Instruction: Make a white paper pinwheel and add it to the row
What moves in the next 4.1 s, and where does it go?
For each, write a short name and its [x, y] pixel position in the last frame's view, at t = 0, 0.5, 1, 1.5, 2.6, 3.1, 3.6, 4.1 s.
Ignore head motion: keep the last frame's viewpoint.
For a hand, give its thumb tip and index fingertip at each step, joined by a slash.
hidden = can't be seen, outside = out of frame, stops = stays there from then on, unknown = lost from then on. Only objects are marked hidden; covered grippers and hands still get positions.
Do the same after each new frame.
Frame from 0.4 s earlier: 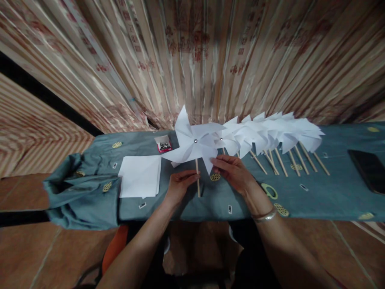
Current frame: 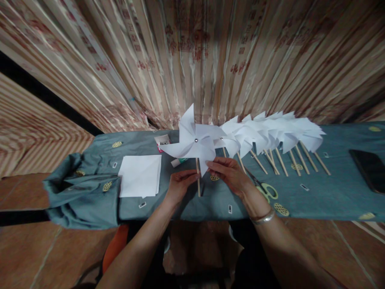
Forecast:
white paper pinwheel: [196, 142] [199, 143] [197, 140] [193, 135] [209, 140] [208, 140] stops
left hand: [202, 175]/[200, 172] [205, 175]/[203, 174] [203, 173]/[201, 170] [203, 167]/[201, 165] [206, 171]/[205, 167] [209, 174]/[206, 168] [210, 179]/[209, 174] [213, 188]/[217, 185]
right hand: [206, 163]/[209, 170] [201, 167]/[202, 171] [196, 172]/[205, 180] [195, 181]/[200, 186] [214, 169]/[218, 176] [216, 168]/[222, 173] stops

